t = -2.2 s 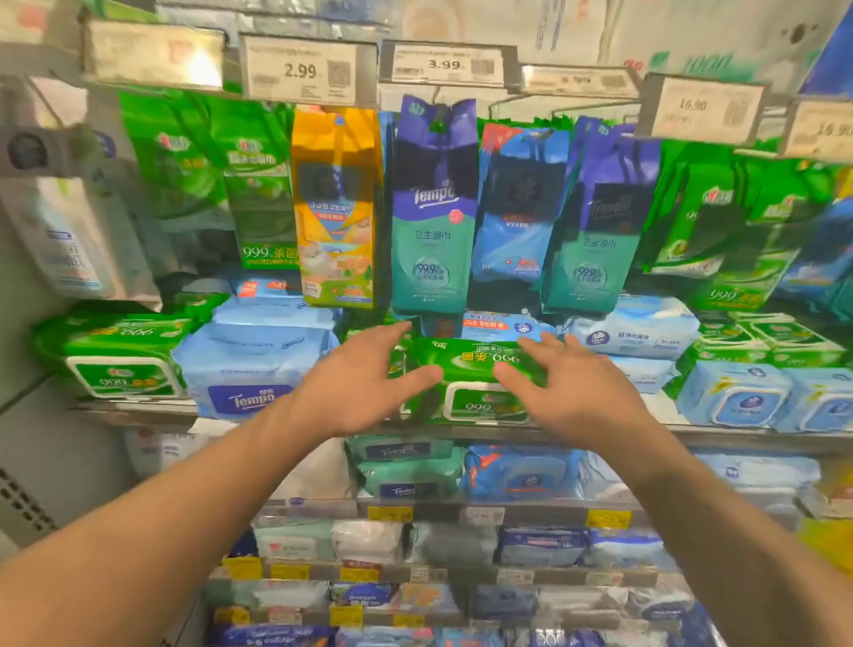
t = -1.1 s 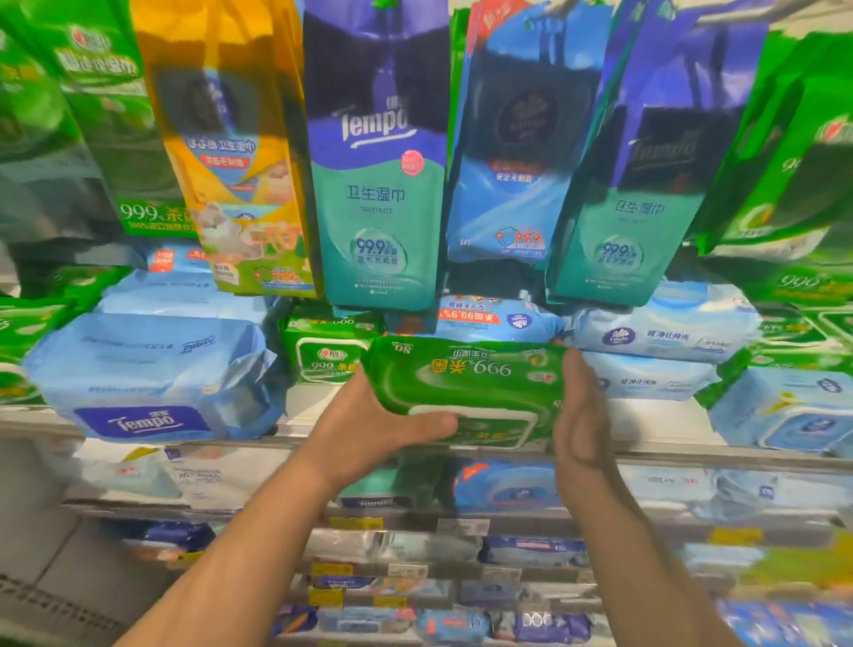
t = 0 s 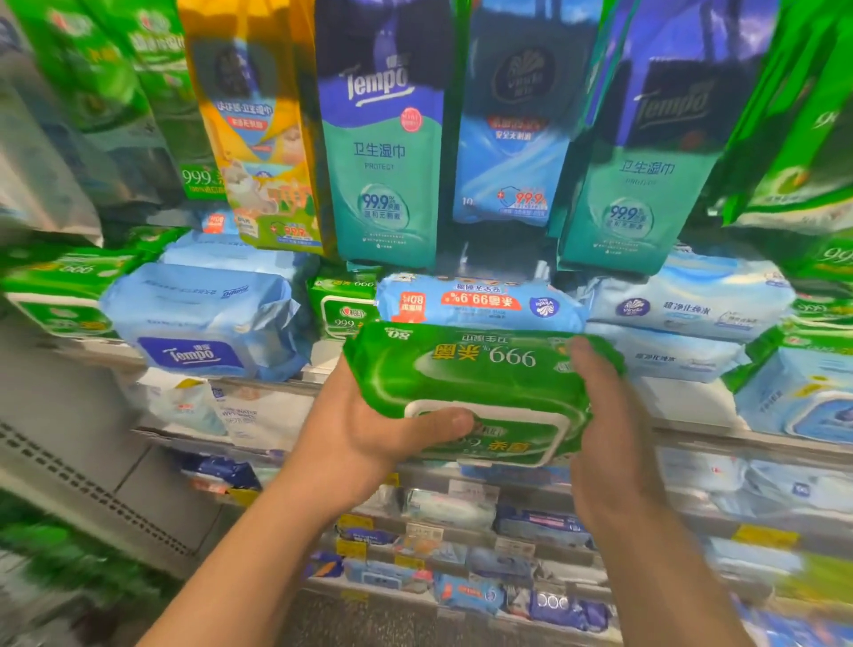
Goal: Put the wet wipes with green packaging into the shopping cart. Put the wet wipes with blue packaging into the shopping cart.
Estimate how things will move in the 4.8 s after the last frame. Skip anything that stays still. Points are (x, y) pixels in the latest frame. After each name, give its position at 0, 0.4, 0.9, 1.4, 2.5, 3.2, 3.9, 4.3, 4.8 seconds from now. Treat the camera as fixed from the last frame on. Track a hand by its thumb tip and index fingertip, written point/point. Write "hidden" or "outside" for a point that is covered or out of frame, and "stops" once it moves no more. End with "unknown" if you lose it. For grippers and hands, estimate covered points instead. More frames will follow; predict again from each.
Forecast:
green wipes pack stacked with a blue wipes pack: (480, 380) (299, 426) outside outside outside outside outside outside outside
left hand: (463, 423)/(455, 352) (240, 509)/(211, 421) outside unknown
right hand: (573, 346)/(539, 336) (376, 363)/(350, 358) outside unknown

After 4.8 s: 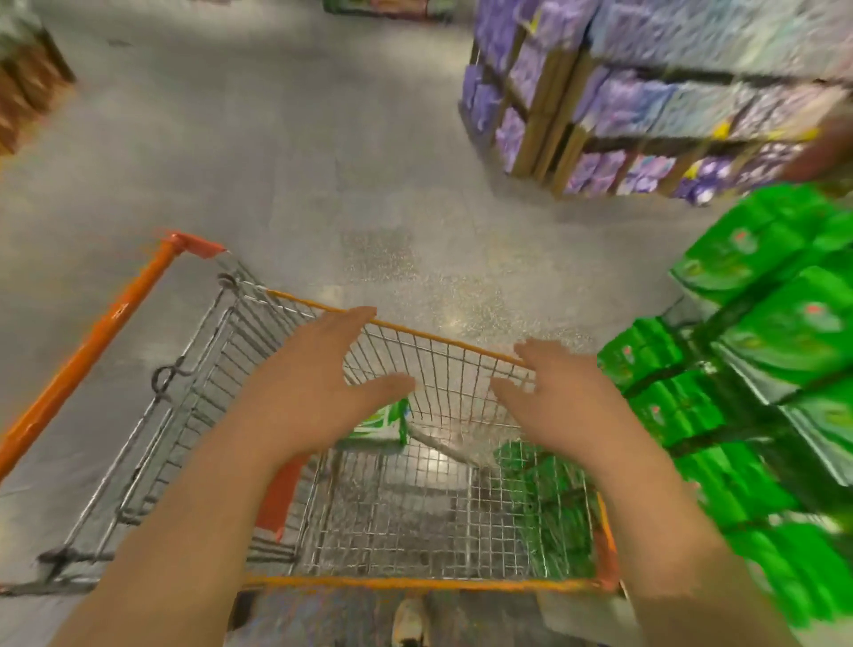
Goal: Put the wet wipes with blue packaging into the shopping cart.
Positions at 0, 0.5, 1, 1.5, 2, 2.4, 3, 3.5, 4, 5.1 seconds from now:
left hand: (418, 375)/(377, 297) (564, 564)/(553, 393) unknown
right hand: (492, 375)/(516, 337) (653, 565)/(721, 500) outside unknown

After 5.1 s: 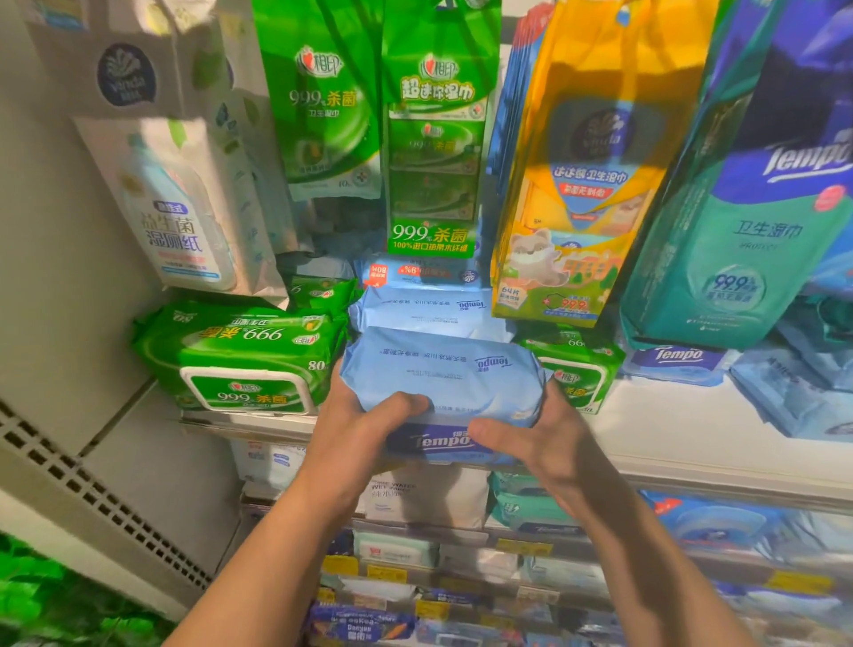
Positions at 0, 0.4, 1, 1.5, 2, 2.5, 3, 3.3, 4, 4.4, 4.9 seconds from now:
pair of light blue Tempo wipes packs: (443, 380) (439, 376) (458, 380) (510, 435) outside hidden hidden outside outside outside outside
left hand: (427, 404)/(423, 355) (446, 435)/(435, 364) (488, 430)/(450, 350) (589, 514)/(498, 387) outside unknown
right hand: (462, 442)/(485, 366) (462, 455)/(479, 365) (484, 441)/(497, 374) (575, 507)/(544, 417) outside unknown

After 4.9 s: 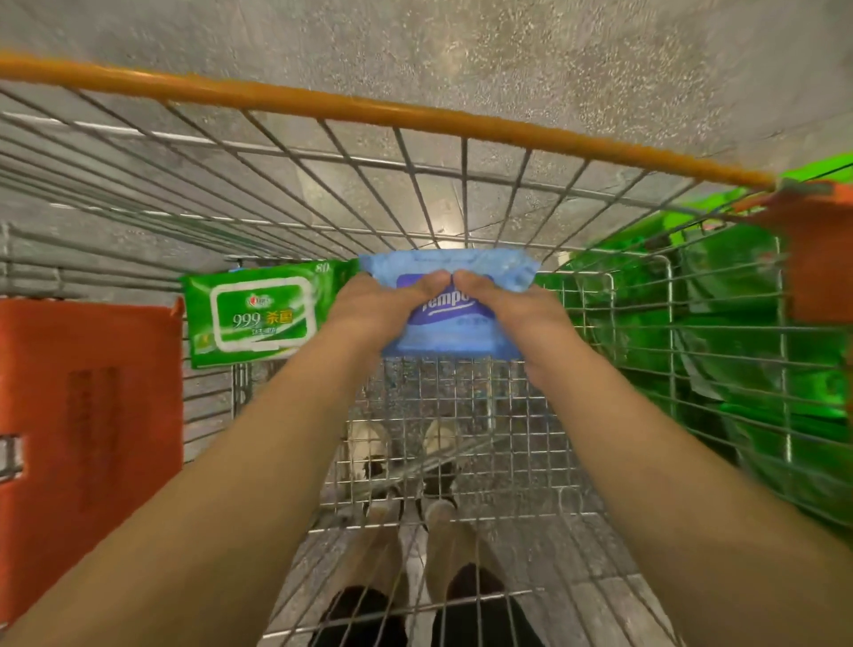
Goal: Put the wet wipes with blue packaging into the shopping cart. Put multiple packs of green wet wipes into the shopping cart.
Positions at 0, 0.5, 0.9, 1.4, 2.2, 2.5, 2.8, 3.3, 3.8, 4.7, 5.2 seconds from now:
left hand: (459, 268)/(413, 288) (413, 278)/(373, 266) (472, 379)/(290, 229) unknown
right hand: (451, 269)/(481, 287) (484, 289)/(504, 303) (620, 277)/(637, 227) unknown

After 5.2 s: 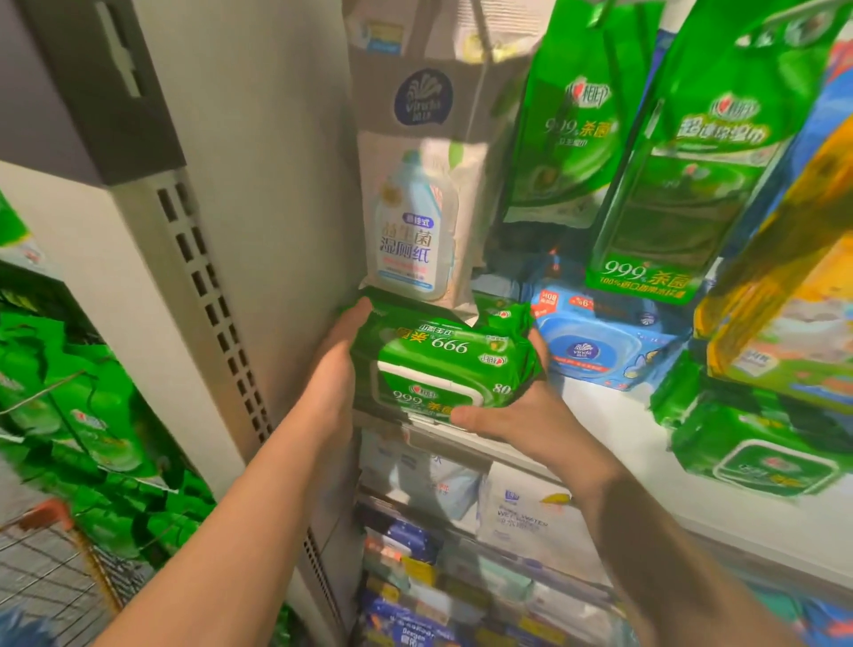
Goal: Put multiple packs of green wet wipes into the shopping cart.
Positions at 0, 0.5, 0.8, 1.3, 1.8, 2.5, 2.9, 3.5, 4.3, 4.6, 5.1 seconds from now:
pair of green wipes packs: (443, 360) (467, 370) (512, 383) (525, 385) (557, 398) (465, 551) outside hidden outside outside outside
left hand: (371, 297)/(386, 308) (450, 377)/(442, 359) (490, 436)/(474, 358) (503, 441)/(484, 360) (545, 456)/(497, 368) outside/(385, 530) unknown
right hand: (447, 428)/(508, 327) (473, 428)/(520, 347) (523, 452)/(567, 366) (543, 463)/(599, 357) (579, 473)/(608, 390) outside/(533, 490) outside unknown

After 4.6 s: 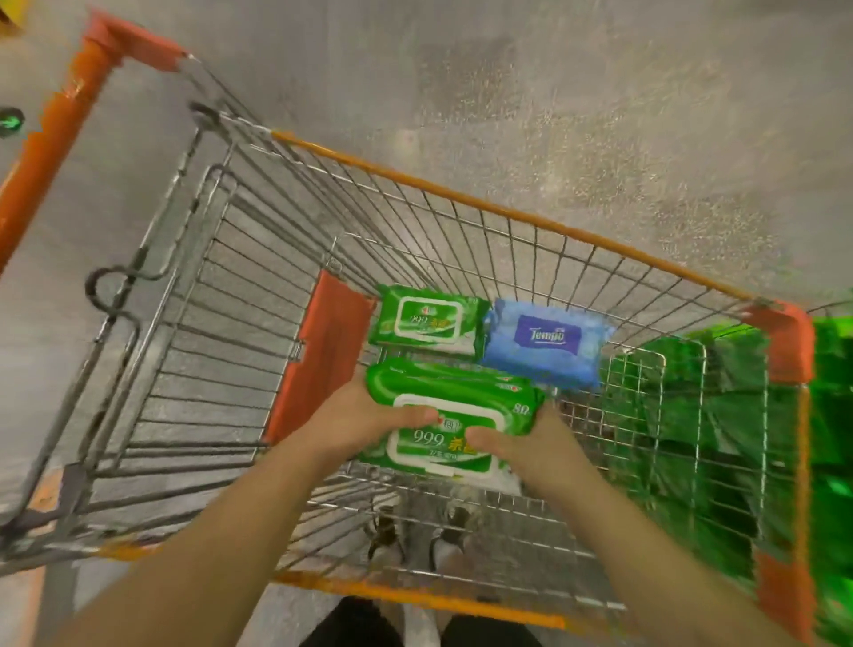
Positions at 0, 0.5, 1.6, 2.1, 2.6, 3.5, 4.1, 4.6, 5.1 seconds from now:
pair of green wipes packs: (449, 424) (420, 389) (418, 393) (418, 393) (418, 393) hidden hidden hidden hidden
left hand: (444, 422)/(428, 386) (411, 378)/(399, 366) (422, 357)/(399, 327) (469, 350)/(374, 150) unknown
right hand: (461, 437)/(495, 408) (427, 390)/(442, 382) (513, 326)/(533, 315) (710, 343)/(799, 238) unknown

